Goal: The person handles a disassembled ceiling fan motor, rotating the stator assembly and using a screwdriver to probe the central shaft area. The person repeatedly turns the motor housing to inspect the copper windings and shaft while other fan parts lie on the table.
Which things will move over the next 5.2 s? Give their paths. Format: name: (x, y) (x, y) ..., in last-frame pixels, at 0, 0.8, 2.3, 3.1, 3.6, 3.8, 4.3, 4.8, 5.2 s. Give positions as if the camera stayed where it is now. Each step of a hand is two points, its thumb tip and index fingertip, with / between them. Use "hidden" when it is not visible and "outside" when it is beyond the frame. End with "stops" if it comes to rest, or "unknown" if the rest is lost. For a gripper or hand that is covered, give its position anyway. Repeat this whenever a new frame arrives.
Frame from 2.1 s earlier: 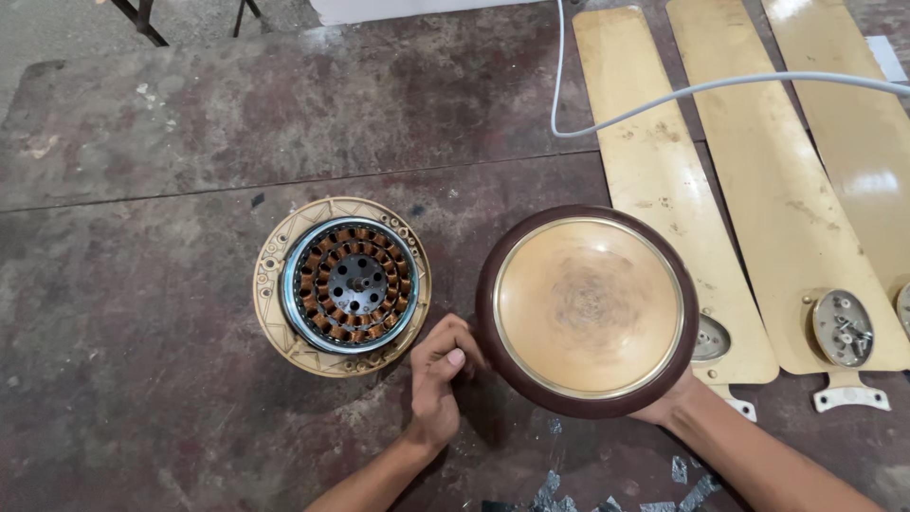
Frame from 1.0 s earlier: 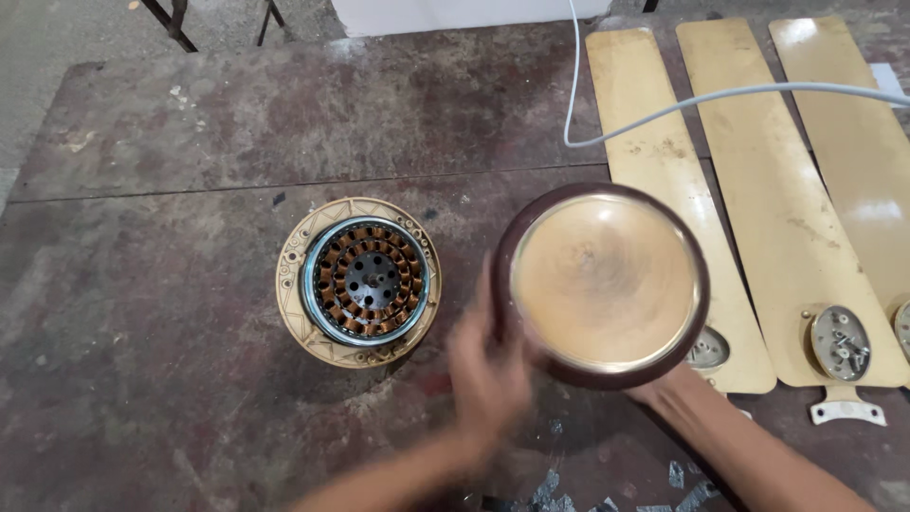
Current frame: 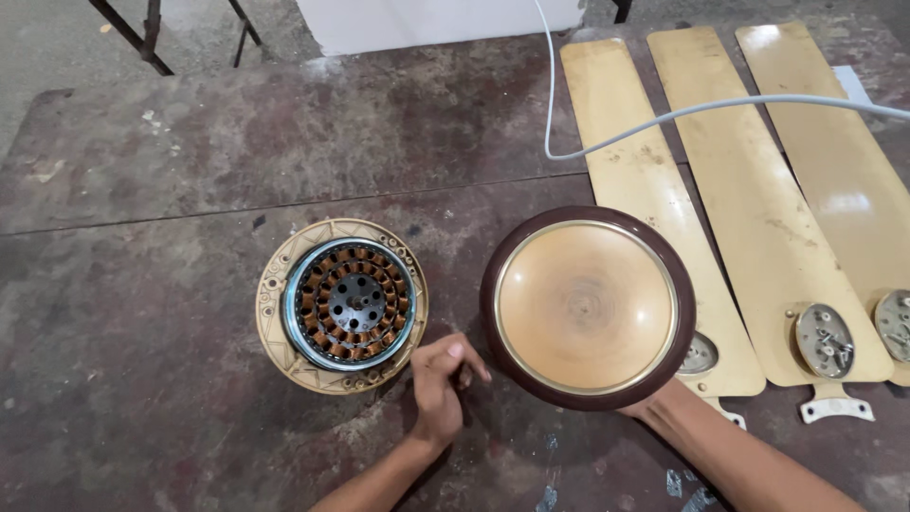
round maroon and cream fan motor cover: (587, 307) (575, 321) (568, 324) (567, 321) (552, 304) (537, 301) (496, 300) (535, 205) (547, 182)
left hand: (452, 349)/(479, 376) (447, 343)/(475, 370) (443, 342)/(470, 370) (447, 351)/(459, 351) (534, 430)/(495, 320) (560, 441)/(504, 317) (490, 387)/(501, 345) (515, 247)/(480, 209) (525, 211)/(486, 178)
right hand: (599, 329)/(577, 327) (600, 326)/(573, 320) (595, 336)/(570, 325) (593, 336)/(567, 327) (584, 326)/(541, 320) (578, 318)/(533, 314) (592, 288)/(586, 261) (614, 205)/(615, 183) (620, 185)/(619, 171)

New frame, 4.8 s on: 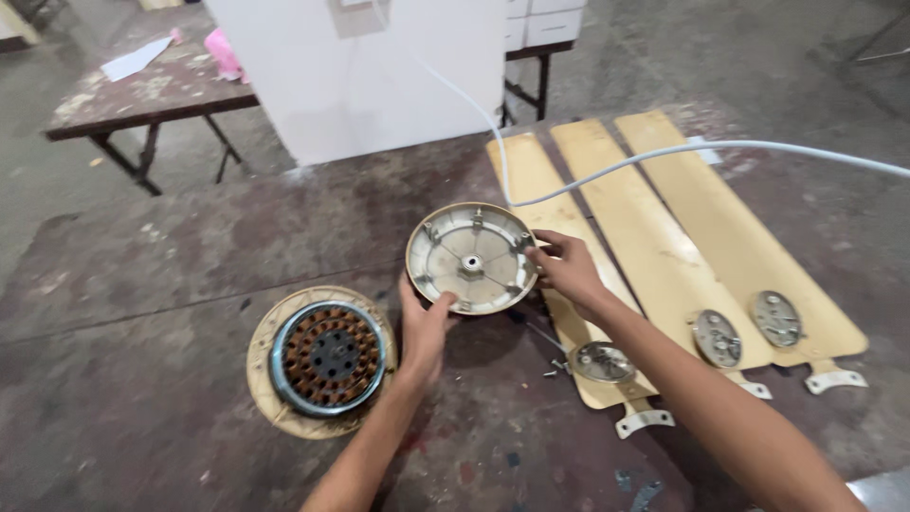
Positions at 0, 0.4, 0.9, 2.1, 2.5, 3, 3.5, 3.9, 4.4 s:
round maroon and cream fan motor cover: (472, 259) (482, 239) stops
fan motor assembly with copper windings: (323, 361) (323, 361) (323, 361) (262, 391) (265, 398) (316, 383) (323, 378) (319, 376) (325, 391)
left hand: (451, 296)/(420, 267) (459, 265)/(425, 241) (417, 343)/(415, 314) (232, 381)/(234, 358) (241, 401)/(234, 365) (280, 366)/(303, 348) (298, 347)/(327, 339) (306, 359)/(334, 345) (294, 341)/(327, 356)
right hand: (529, 251)/(530, 234) (535, 235)/(535, 223) (531, 253)/(544, 241) (323, 370)/(319, 326) (345, 377)/(334, 333) (388, 317)/(366, 320) (398, 317)/(376, 314) (397, 314)/(376, 311) (396, 318)/(374, 320)

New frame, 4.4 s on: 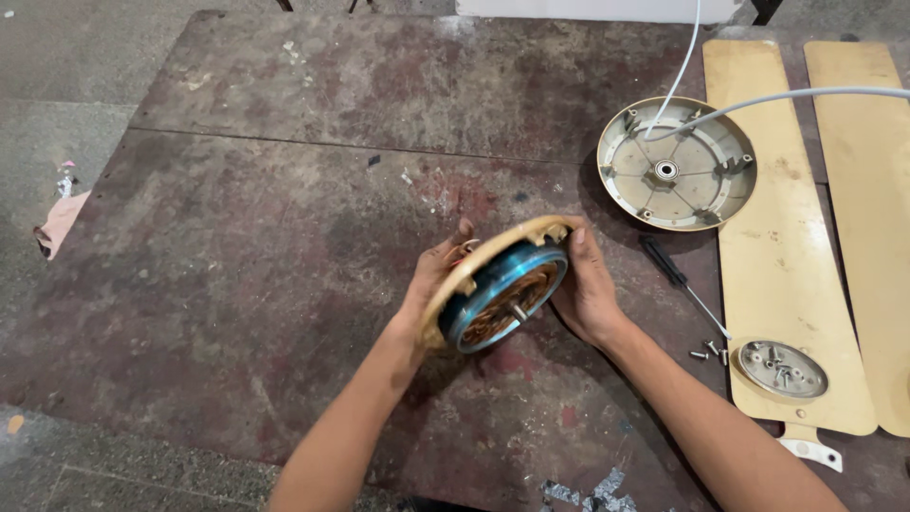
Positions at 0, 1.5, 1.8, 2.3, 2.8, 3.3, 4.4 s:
fan motor assembly with copper windings: (498, 287) (522, 295) (530, 293) (530, 299) (545, 270) (551, 275) (558, 282)
left hand: (461, 219)/(482, 246) (481, 247)/(497, 240) (477, 251)/(498, 247) (459, 238)/(467, 240) (521, 306)/(485, 228) (526, 297)/(495, 240) (520, 300)/(514, 257)
right hand: (583, 231)/(548, 224) (602, 233)/(570, 228) (607, 230)/(564, 235) (609, 234)/(572, 234) (608, 285)/(609, 227) (577, 301)/(615, 240) (569, 324)/(588, 328)

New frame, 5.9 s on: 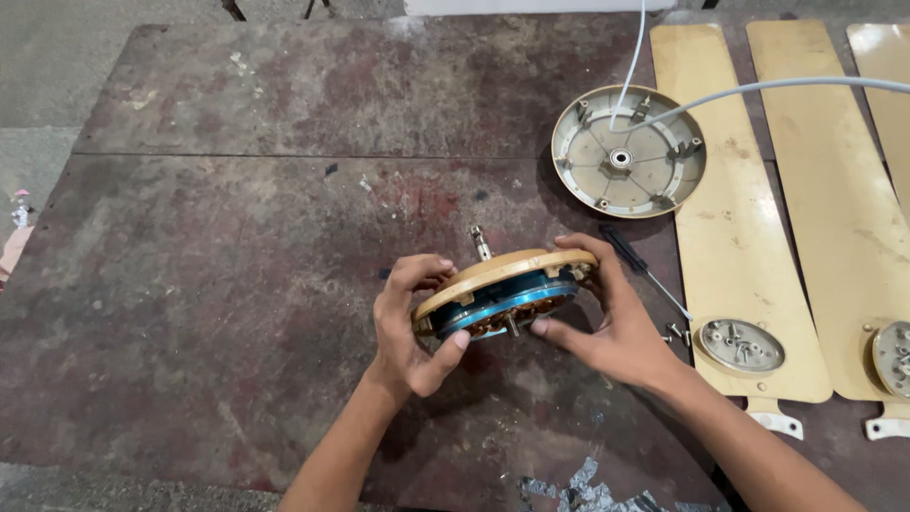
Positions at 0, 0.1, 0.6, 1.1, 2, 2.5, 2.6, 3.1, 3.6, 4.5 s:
fan motor assembly with copper windings: (502, 294) (499, 297) (501, 298) (500, 295) (530, 295) (583, 303) (584, 300) (581, 309) (579, 317) (588, 312)
left hand: (461, 331)/(438, 263) (463, 329)/(438, 262) (465, 327)/(447, 265) (485, 319)/(446, 269) (440, 251)/(462, 250) (477, 276)/(498, 257) (510, 297)/(522, 283) (539, 328)/(562, 329) (546, 356)/(555, 354) (534, 330)/(559, 335)
right hand: (541, 330)/(561, 244) (547, 308)/(557, 246) (540, 337)/(559, 245) (515, 345)/(575, 251) (608, 237)/(574, 235) (680, 267)/(639, 275) (690, 269)/(649, 272) (693, 268)/(653, 278) (700, 273)/(653, 278) (708, 268)/(665, 278)

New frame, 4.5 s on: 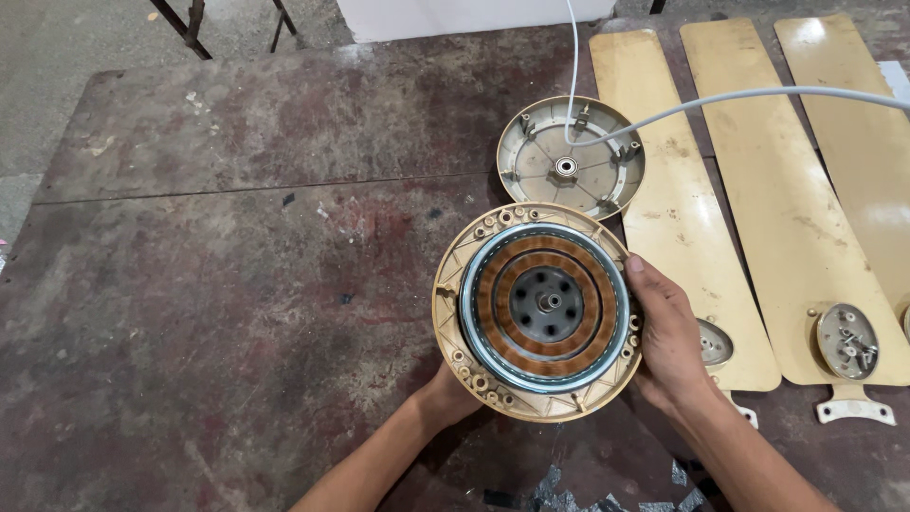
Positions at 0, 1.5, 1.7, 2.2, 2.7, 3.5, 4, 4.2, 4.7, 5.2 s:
fan motor assembly with copper windings: (537, 313) (529, 324) (527, 325) (528, 325) (526, 331) (532, 327) (530, 332) (531, 332) (540, 326) (540, 333)
left hand: (493, 335)/(517, 338) (498, 362)/(508, 362) (499, 361)/(508, 362) (496, 360)/(510, 358) (502, 353)/(514, 353) (504, 378)/(506, 364) (503, 367)/(500, 342) (497, 365)/(494, 338) (497, 354)/(501, 330) (511, 351)/(530, 346)

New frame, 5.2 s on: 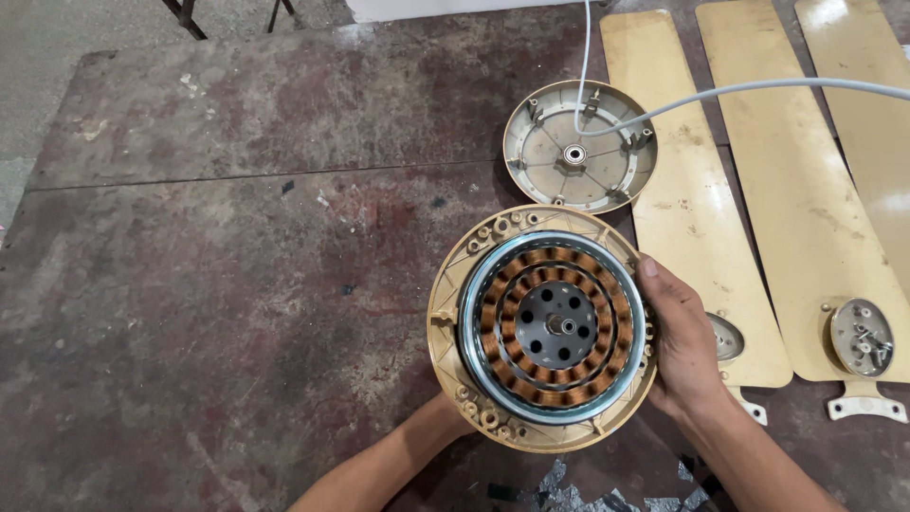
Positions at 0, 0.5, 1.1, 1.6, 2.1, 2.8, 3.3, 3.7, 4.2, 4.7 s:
fan motor assembly with copper windings: (542, 329) (533, 365) (534, 352) (537, 353) (534, 354) (525, 323) (517, 323) stops
left hand: (512, 346)/(532, 340) (501, 350)/(529, 354) (496, 334)/(532, 347) (491, 327)/(534, 348) (478, 318)/(529, 345) (419, 324)/(463, 331) (416, 326)/(455, 339) (395, 318)/(452, 332) (397, 321)/(441, 349) (398, 320)/(440, 344)
right hand: (650, 265)/(609, 280) (638, 289)/(596, 296) (641, 274)/(604, 294) (647, 282)/(607, 298) (640, 279)/(600, 296) (627, 272)/(593, 277) (616, 277)/(585, 264) (607, 280)/(568, 265) (596, 294)/(571, 268) (594, 295)/(570, 267)

